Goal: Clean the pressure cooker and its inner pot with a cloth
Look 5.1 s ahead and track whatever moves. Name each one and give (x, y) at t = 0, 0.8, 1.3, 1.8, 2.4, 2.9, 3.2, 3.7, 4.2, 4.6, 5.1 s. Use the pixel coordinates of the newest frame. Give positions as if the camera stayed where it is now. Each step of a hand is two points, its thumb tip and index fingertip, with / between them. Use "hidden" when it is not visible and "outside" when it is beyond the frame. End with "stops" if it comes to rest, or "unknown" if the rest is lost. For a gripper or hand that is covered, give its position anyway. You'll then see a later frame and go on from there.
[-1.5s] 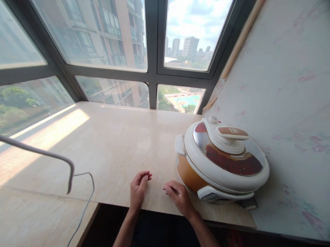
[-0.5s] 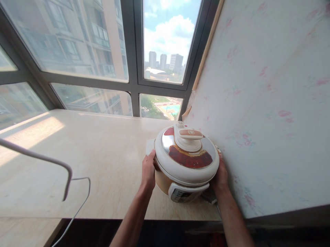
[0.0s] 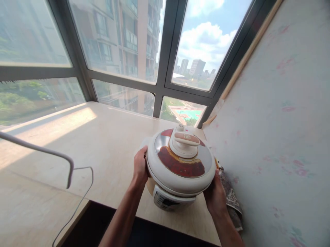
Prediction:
white and gold pressure cooker body: (175, 187) (62, 157) (62, 154) (68, 152) stops
white and maroon cooker lid: (181, 156) (58, 129) (57, 127) (61, 125) stops
right hand: (215, 168)/(208, 159) (81, 151)/(101, 133) (85, 154)/(99, 134) (143, 186)/(140, 175) (206, 190)/(203, 186) (202, 195)/(197, 193) (199, 192)/(195, 191) stops

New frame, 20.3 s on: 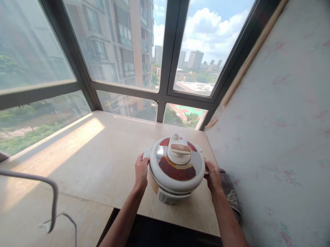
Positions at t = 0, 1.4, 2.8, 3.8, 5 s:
left hand: (149, 158)/(149, 153) (148, 154)/(147, 147) (148, 154)/(147, 147) (152, 147)/(154, 147) (151, 148)/(153, 147)
right hand: (204, 160)/(204, 166) (204, 163)/(207, 160) (173, 152)/(175, 143) (165, 152)/(171, 145) (168, 145)/(174, 140)

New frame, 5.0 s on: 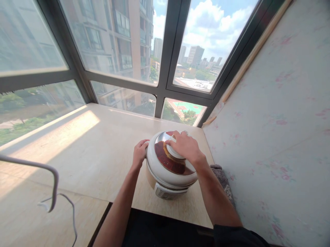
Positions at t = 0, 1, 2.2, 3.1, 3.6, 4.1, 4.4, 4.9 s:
white and gold pressure cooker body: (170, 178) (170, 178) (170, 178) (166, 168) (155, 170) stops
white and maroon cooker lid: (173, 154) (194, 126) (191, 139) (195, 141) stops
black inner pot: hidden (174, 158) (174, 158) (165, 157) (151, 153) (152, 153) (152, 153) (154, 144)
left hand: (149, 143)/(150, 142) (149, 142)/(149, 142) (151, 141)/(148, 142) (142, 142)/(141, 141) (117, 140)/(114, 138) (137, 151)/(125, 142) (129, 148)/(116, 139) (113, 148)/(108, 132)
right hand: (166, 139)/(172, 135) (192, 116)/(196, 119) (188, 134)/(191, 132) unknown

